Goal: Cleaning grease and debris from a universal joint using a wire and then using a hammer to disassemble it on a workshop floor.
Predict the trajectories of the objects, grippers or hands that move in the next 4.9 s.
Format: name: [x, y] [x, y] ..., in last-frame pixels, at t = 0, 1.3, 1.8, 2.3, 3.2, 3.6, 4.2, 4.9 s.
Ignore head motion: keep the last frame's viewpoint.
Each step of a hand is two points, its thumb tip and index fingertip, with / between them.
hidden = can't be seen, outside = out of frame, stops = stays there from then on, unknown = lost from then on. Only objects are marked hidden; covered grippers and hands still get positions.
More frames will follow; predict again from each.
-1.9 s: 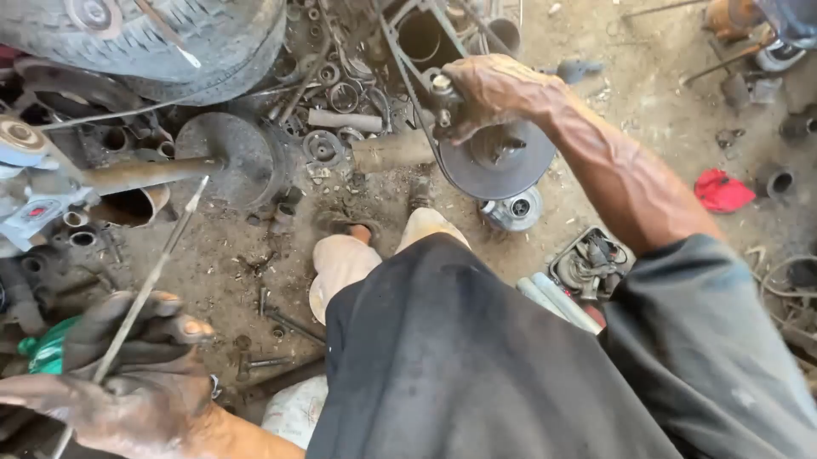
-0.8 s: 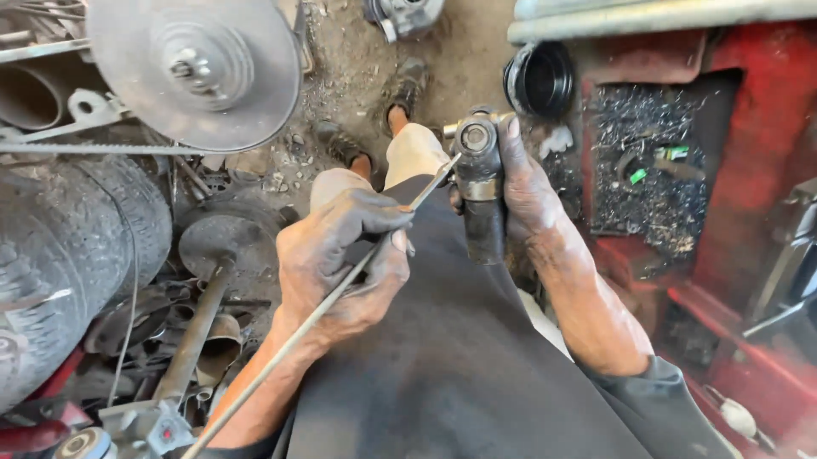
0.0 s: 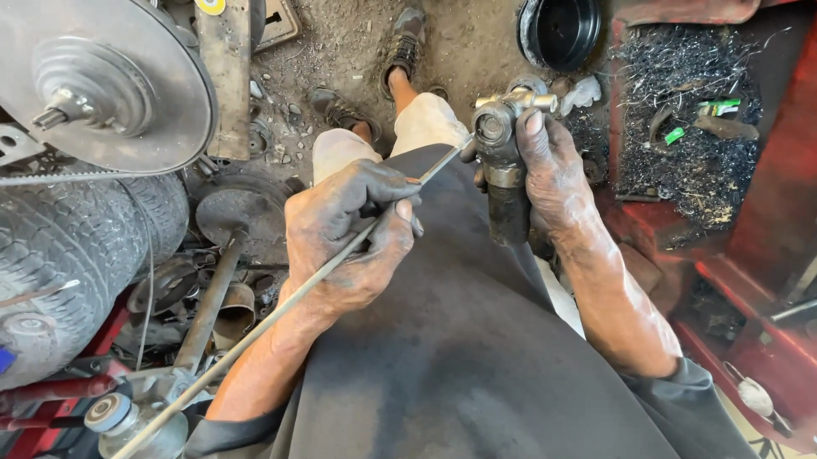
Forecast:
dark metal universal joint yoke: [506, 166] [517, 155] [500, 154] [480, 155] [444, 168] [412, 198] [361, 225] [152, 42]
long thin pointed metal rod: [300, 293] [323, 285] [263, 284] [276, 279] [233, 306] [151, 321] [112, 297] [70, 458]
left hand: [402, 201]/[406, 201] [419, 197]/[427, 190] [370, 198]/[385, 200] [359, 195]/[374, 199] [313, 213]/[325, 216] [252, 254]/[262, 254] [205, 261]/[213, 261] outside/[40, 364]
right hand: [532, 113]/[477, 124] [534, 120]/[502, 105] [507, 122]/[482, 120] [501, 98]/[458, 101] [443, 121]/[421, 125] [380, 174]/[394, 159] [311, 201]/[346, 200] [110, 3]/[136, 14]

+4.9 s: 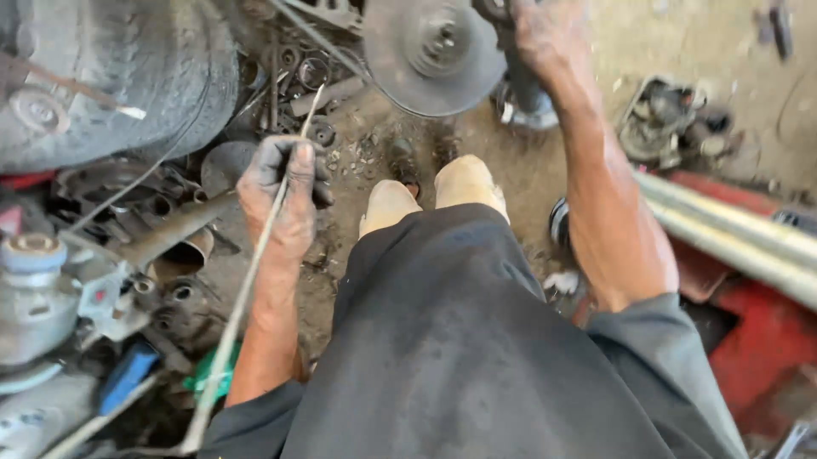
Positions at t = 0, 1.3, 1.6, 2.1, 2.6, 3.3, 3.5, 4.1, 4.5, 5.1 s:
long thin pointed metal rod: [262, 249] hidden outside [131, 418] [116, 413] [109, 405] stops
left hand: [305, 149]/[316, 155] [143, 395]/[137, 393] [113, 407]/[111, 404] [103, 403]/[103, 400] [91, 407]/[94, 401] [95, 407]/[101, 394] [89, 405]/[98, 405] [90, 411]/[104, 402] [99, 405]/[104, 409] [92, 413]/[112, 401]
right hand: [524, 12]/[526, 28] [237, 180]/[210, 162] [76, 413]/[100, 384] [67, 397]/[75, 384] [61, 393]/[73, 384] [63, 393]/[74, 386] [62, 394]/[75, 386] [58, 396]/[74, 389] [59, 395]/[74, 387] [67, 387]/[82, 381]

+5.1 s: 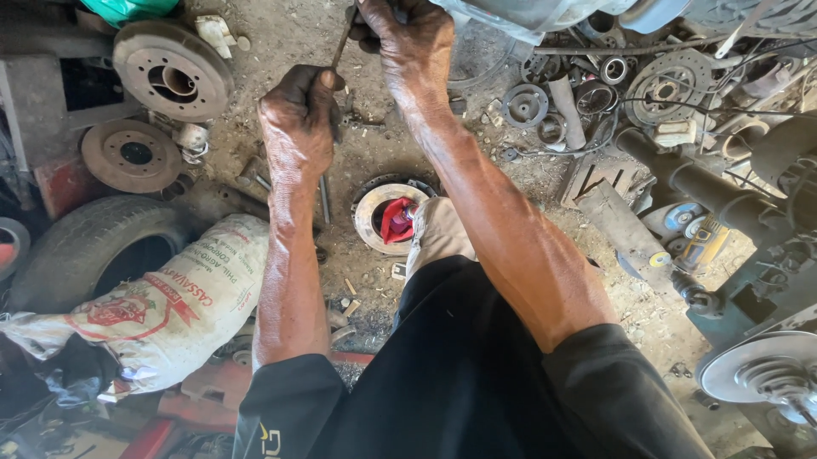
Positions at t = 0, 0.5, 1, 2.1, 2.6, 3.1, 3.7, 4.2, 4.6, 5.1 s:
dark metal universal joint yoke: hidden hidden hidden outside outside outside outside outside outside [686, 446]
long thin pointed metal rod: [329, 83] [324, 79] hidden hidden [604, 328] [695, 412] outside outside outside [648, 426]
left hand: [326, 69]/[340, 85] [329, 69]/[326, 89] [339, 194]/[324, 195] unknown
right hand: outside/[358, 7] outside/[359, 8] [466, 191]/[475, 188] outside/[815, 438] outside outside outside outside outside [680, 451]/[687, 442]

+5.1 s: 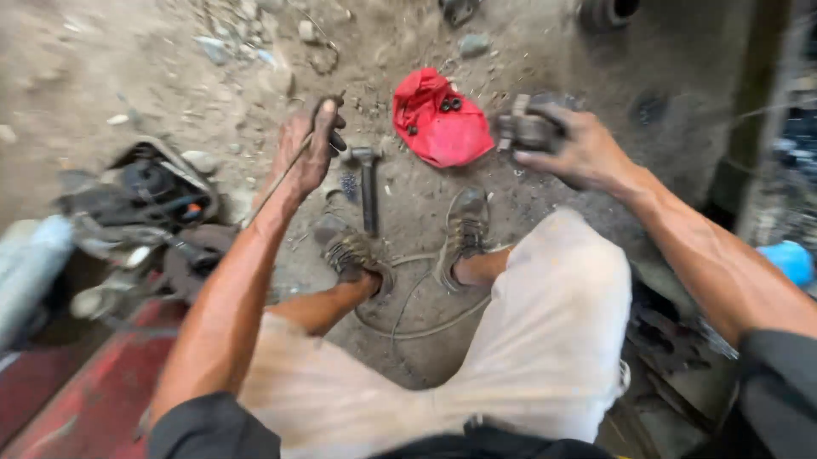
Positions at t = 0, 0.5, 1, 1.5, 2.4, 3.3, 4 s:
dark metal universal joint yoke: [530, 130] [438, 108] [435, 102] [425, 110] [416, 110] [419, 114] [429, 125]
long thin pointed metal rod: [291, 166] [367, 157] [388, 158] [394, 132] [414, 120] [395, 109] [442, 136]
left hand: [332, 101]/[348, 120] [379, 125]/[379, 109] [406, 147]/[409, 136] [400, 135]/[405, 131] [413, 131]/[415, 120] [395, 118]/[397, 123] [435, 122]/[430, 93]
right hand: [518, 163]/[529, 116] [437, 125]/[435, 95] [425, 113]/[434, 95] [417, 110]/[427, 97] [431, 104]/[423, 97] [407, 118]/[426, 104] [418, 135]/[412, 118]

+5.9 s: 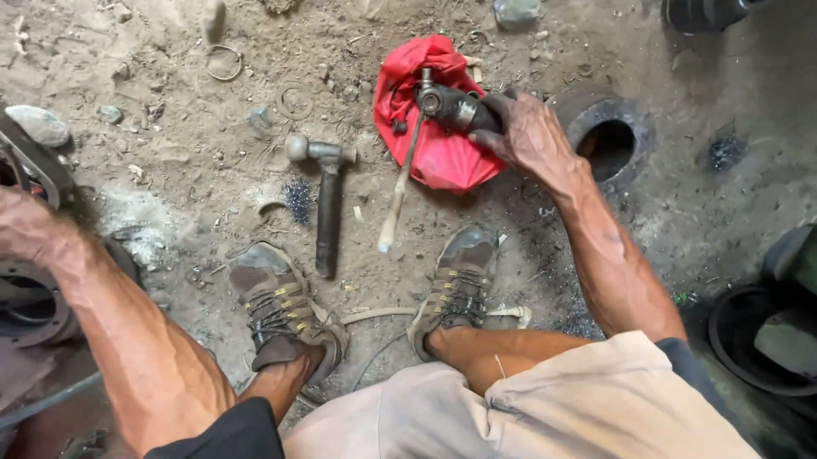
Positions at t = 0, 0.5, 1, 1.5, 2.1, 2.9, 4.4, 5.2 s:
long thin pointed metal rod: [405, 176] [405, 176] [405, 176] [405, 176] [422, 137] [247, 167] [268, 207] [312, 244]
blue-handled screwdriver: hidden hidden [128, 92] [622, 241] [539, 134] [468, 101] [462, 106] [471, 119]
right hand: [476, 140]/[482, 112] [460, 147]/[468, 107] [476, 127]/[489, 124] [607, 171]/[595, 238] [531, 125]/[547, 164] [467, 90]/[470, 86] [463, 103]/[451, 70] [462, 106]/[485, 112]

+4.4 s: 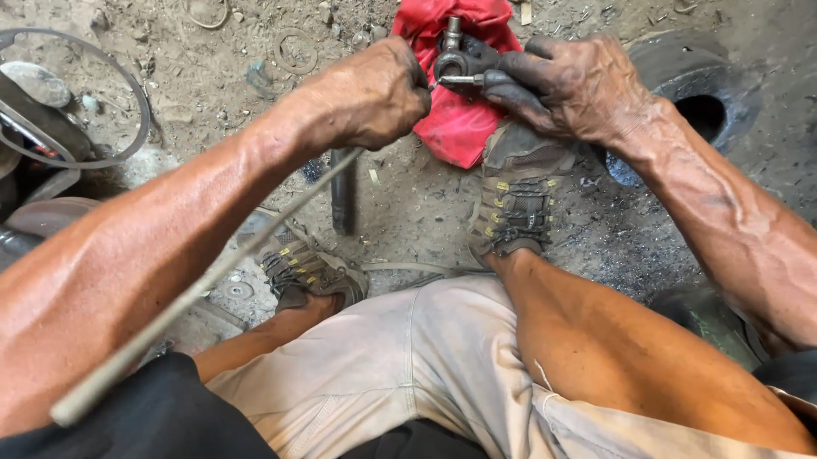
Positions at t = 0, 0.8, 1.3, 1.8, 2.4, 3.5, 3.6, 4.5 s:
dark metal universal joint yoke: [467, 61] [467, 61] [467, 61] [484, 75] [478, 54] [463, 193] [444, 186] [449, 120]
long thin pointed metal rod: [274, 223] [312, 258] [295, 153] [277, 43] stops
blue-handled screwdriver: [495, 80] [508, 96] [626, 224] [502, 146] [529, 152] stops
left hand: [414, 98]/[409, 108] [402, 82]/[439, 63] [409, 52]/[431, 34] [427, 19]/[436, 17] [417, 22]/[419, 34] [445, 234]/[447, 187] [426, 239]/[422, 189] [436, 167]/[460, 98]
right hand: [492, 94]/[481, 49] [487, 111]/[517, 113] [547, 270]/[577, 257] [480, 182]/[476, 137] [459, 94]/[470, 50] [489, 203]/[496, 118] [502, 138]/[500, 104] [503, 63]/[495, 41]

